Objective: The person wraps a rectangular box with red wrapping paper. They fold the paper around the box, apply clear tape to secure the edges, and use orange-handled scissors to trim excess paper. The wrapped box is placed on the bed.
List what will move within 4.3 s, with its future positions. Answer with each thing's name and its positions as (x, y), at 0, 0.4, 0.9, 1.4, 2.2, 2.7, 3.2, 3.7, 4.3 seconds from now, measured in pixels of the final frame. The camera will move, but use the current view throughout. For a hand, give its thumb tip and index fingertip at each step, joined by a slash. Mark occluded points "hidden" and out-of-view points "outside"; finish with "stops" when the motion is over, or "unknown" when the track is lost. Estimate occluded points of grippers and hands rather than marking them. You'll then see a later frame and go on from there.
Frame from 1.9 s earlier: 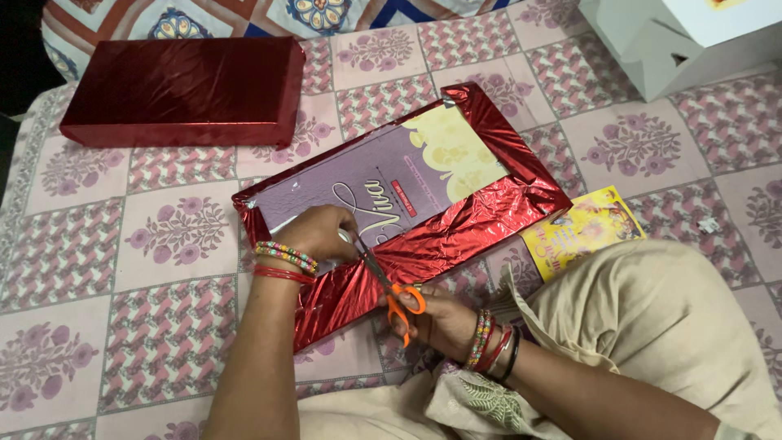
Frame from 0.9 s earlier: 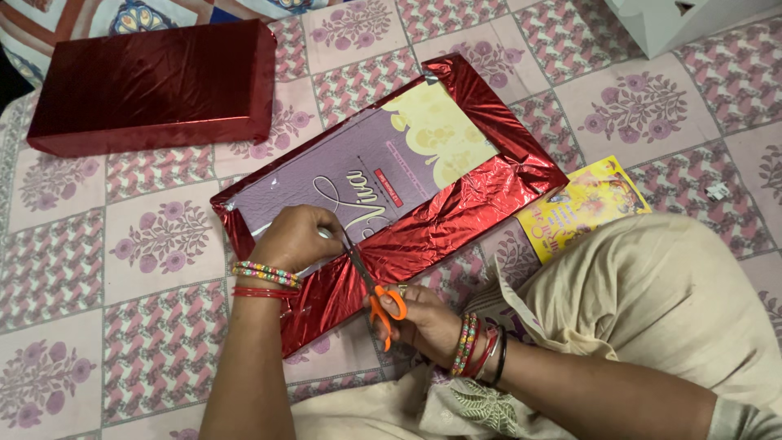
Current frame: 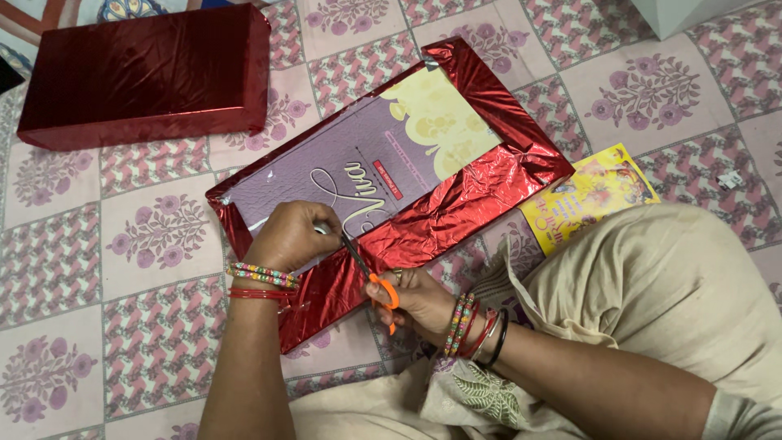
orange-handled scissors: (373, 279) (374, 282) (371, 279) (369, 275) (370, 296) (406, 337) (429, 321) (414, 326) (419, 320)
roll of clear tape: (321, 227) (322, 231) (321, 233) (322, 237) (289, 233) (277, 294) (267, 313) (274, 304) (260, 288)
left hand: (337, 243)/(337, 234) (337, 246)/(338, 236) (336, 249)/(337, 239) (338, 253)/(340, 243) (308, 244)/(309, 236) (298, 294)/(297, 287) (280, 296)/(279, 288) (287, 297)/(285, 288) (275, 284)/(271, 271)
right hand: (370, 287)/(380, 306) (371, 288)/(382, 308) (369, 287)/(386, 310) (369, 278)/(373, 306) (372, 327)/(369, 319) (418, 351)/(422, 332) (442, 332)/(433, 318) (431, 347)/(433, 328) (363, 282)/(344, 250)

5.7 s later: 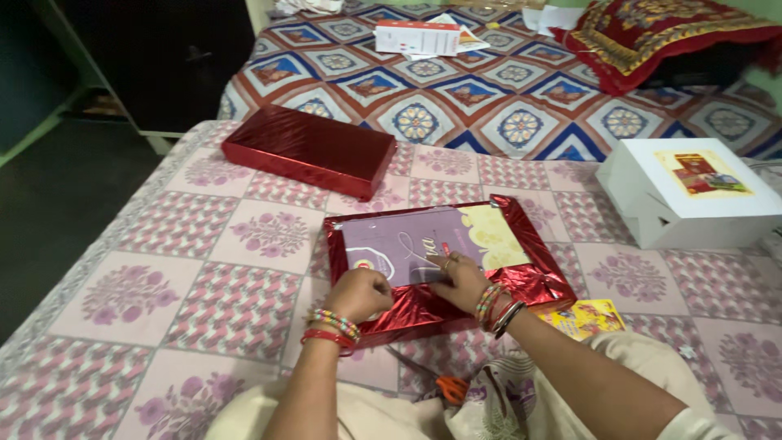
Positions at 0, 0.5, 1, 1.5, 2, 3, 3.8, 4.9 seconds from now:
purple box partly wrapped in red foil: (442, 259) (431, 272) (435, 293) (436, 300) (424, 298) (395, 330) (389, 330) (467, 347)
roll of clear tape: hidden (377, 273) (377, 272) (378, 275) (364, 281) (531, 435) (582, 383) (618, 339)
left hand: (389, 302)/(386, 296) (389, 282)/(388, 279) (391, 277)/(389, 275) (393, 279)/(392, 279) (380, 274)/(381, 272) outside (613, 398)/(608, 392) (649, 345)/(644, 347)
right hand: (431, 288)/(429, 258) (515, 215)/(509, 202) (498, 206)/(496, 205) (514, 232)/(514, 227) (557, 205)/(552, 207) (608, 321)/(597, 270) (619, 305)/(594, 284) (634, 337)/(633, 283)

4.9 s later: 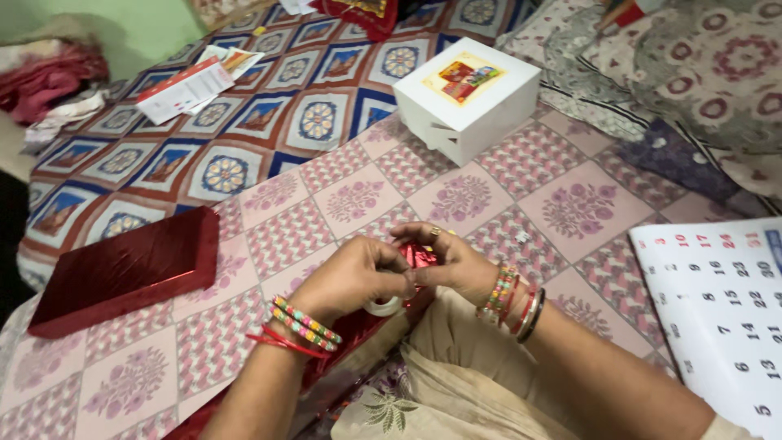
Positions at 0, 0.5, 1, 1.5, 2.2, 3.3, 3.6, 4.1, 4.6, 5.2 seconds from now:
purple box partly wrapped in red foil: (320, 367) (333, 355) (332, 356) (320, 357) (243, 401) (241, 406) (240, 411) (228, 415) (236, 408) (232, 414)
roll of clear tape: (384, 301) (376, 291) (372, 292) (374, 284) (375, 279) (369, 267) (365, 257) (353, 261) (353, 256) (350, 262)
left hand: (406, 290)/(408, 291) (398, 285)/(394, 288) (398, 286)/(395, 288) (393, 274)/(400, 271) (394, 269)/(400, 262) (382, 250)/(390, 247) (371, 239)/(385, 237) (374, 265)/(380, 254) (374, 248)/(381, 246) (368, 249)/(378, 248)
right hand: (411, 280)/(394, 233) (409, 266)/(392, 236) (430, 243)/(409, 222) (413, 286)/(410, 261) (406, 269)/(407, 263) (401, 262)/(400, 257) (419, 244)/(416, 246) (414, 242)/(413, 244) (424, 232)/(419, 230) (423, 253)/(422, 222)

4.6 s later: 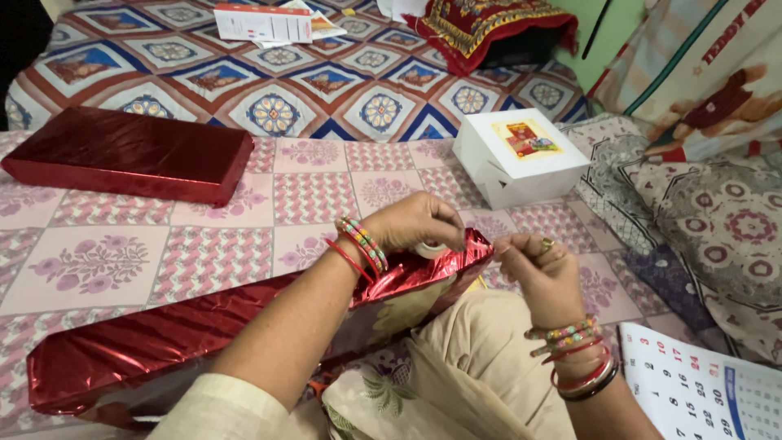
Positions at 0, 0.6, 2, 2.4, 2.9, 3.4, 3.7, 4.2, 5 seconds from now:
purple box partly wrapped in red foil: (266, 332) (266, 336) (370, 321) (368, 318) (372, 317) (380, 315) (374, 315) (327, 325) (307, 342)
roll of clear tape: (431, 244) (428, 249) (434, 265) (431, 265) (439, 266) (442, 265) (444, 269) (447, 259) (442, 250)
left hand: (458, 246)/(460, 247) (453, 245)/(457, 248) (459, 277)/(449, 273) (457, 277)/(447, 273) (463, 278)/(454, 273) (466, 276)/(450, 267) (465, 280)/(450, 263) (460, 276)/(452, 256) (458, 268)/(457, 260)
right hand: (502, 252)/(495, 250) (487, 270)/(496, 244) (467, 271)/(462, 237) (470, 257)/(463, 236) (472, 252)/(459, 238) (494, 255)/(466, 236) (479, 285)/(468, 238) (474, 285)/(470, 239) (480, 281)/(472, 237)

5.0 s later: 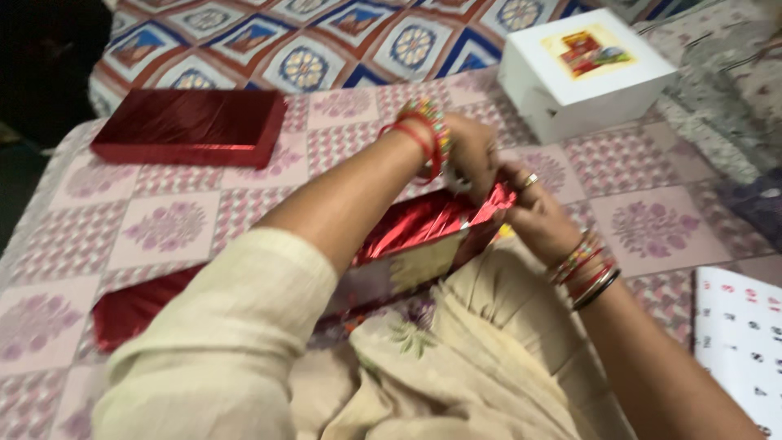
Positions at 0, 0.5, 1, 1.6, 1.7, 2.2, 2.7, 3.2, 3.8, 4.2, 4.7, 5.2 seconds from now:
purple box partly wrapped in red foil: (324, 279) (307, 267) (271, 254) (275, 254) (280, 254) (279, 258) (292, 261) (290, 251) (276, 255) (267, 256) (259, 260) (270, 260)
orange-handled scissors: (354, 324) (354, 324) (354, 324) (359, 318) (361, 315) (370, 297) (379, 291) (374, 303) (386, 305) (474, 261) (477, 230) (470, 228)
roll of clear tape: (457, 181) (458, 176) (396, 142) (401, 143) (405, 146) (402, 163) (405, 171) (408, 162) (410, 158) (405, 155) (405, 157) (402, 163)
left hand: (475, 199)/(474, 191) (478, 193)/(472, 185) (419, 137)/(404, 137) (424, 132)/(411, 137) (427, 137)/(412, 142) (423, 153)/(416, 156) (429, 160)/(421, 164) (429, 151)/(423, 154) (431, 149)/(423, 149) (426, 145)/(424, 145) (427, 150)/(424, 150) (427, 153)/(420, 159)
right hand: (499, 211)/(492, 163) (502, 202)/(490, 162) (437, 144)/(423, 99) (390, 336)/(373, 323) (389, 334)/(377, 326) (365, 324)/(377, 314) (392, 309)/(388, 302) (394, 303)/(380, 296) (400, 304)/(387, 294) (476, 287)/(464, 266) (495, 245)/(473, 251) (493, 239)/(463, 248)

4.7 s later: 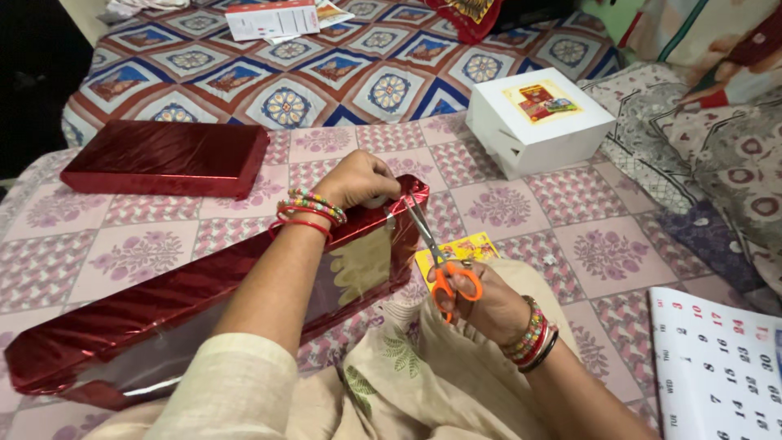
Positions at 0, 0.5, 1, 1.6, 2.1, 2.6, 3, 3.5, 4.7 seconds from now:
purple box partly wrapped in red foil: (232, 299) (243, 299) (248, 288) (250, 290) (250, 295) (243, 310) (241, 313) (235, 309) (244, 311)
orange-handled scissors: (441, 264) (435, 262) (423, 250) (417, 244) (423, 310) (421, 375) stops
right hand: (458, 278)/(439, 285) (456, 272)/(430, 282) (436, 260)/(411, 269) (420, 249)/(406, 260) (418, 338)/(416, 319) (440, 383)/(439, 380) (448, 277)/(449, 271) (423, 218)/(412, 208) (435, 226)/(430, 197)

